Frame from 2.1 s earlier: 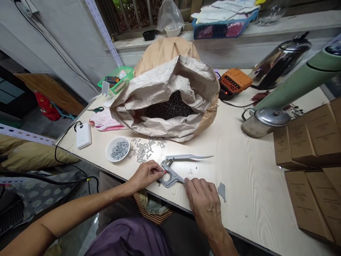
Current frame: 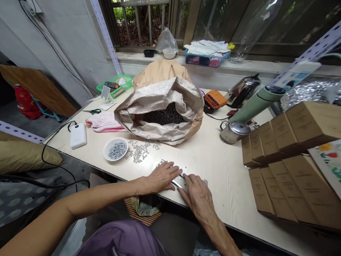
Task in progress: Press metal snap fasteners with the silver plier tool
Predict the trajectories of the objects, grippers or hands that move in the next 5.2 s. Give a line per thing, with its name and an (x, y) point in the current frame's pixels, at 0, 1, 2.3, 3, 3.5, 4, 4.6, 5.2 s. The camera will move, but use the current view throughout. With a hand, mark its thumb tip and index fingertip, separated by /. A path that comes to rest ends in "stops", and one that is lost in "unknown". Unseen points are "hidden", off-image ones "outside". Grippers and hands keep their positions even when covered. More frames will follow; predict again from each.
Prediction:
silver plier tool: (177, 178) (177, 182) (168, 175) (168, 166) (169, 170) (170, 173) (168, 176) (169, 177)
small metal fastener: hidden hidden (156, 178) (143, 153) hidden hidden hidden hidden
left hand: (176, 189)/(181, 172) (178, 187)/(177, 178) (155, 179)/(151, 182) (144, 153)/(141, 157) (120, 140)/(120, 141) (119, 141)/(122, 142) (158, 176)/(156, 177) (157, 177)/(156, 179)
right hand: (182, 184)/(182, 174) (188, 185)/(185, 183) (176, 188)/(174, 182) (174, 180)/(174, 174) unknown

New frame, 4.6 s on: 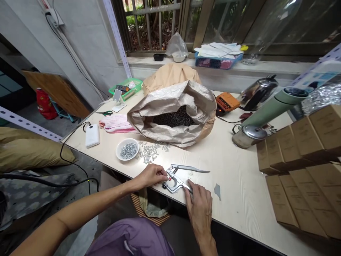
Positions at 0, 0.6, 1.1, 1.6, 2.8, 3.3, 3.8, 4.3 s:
silver plier tool: (178, 179) (179, 180) (178, 181) (179, 182) (182, 182) (188, 186) (185, 187) (181, 181)
left hand: (169, 178)/(167, 179) (167, 180)/(166, 182) (166, 182)/(164, 185) (165, 185)/(162, 188) (177, 190)/(176, 180) (185, 193)/(189, 180) (185, 190)/(183, 186) (180, 183)/(183, 164)
right hand: (186, 189)/(187, 180) (185, 189)/(185, 182) (186, 189)/(184, 183) (186, 190)/(185, 185) (191, 191)/(192, 181) (196, 194)/(195, 184) (196, 192)/(193, 194) (187, 192)/(186, 182)

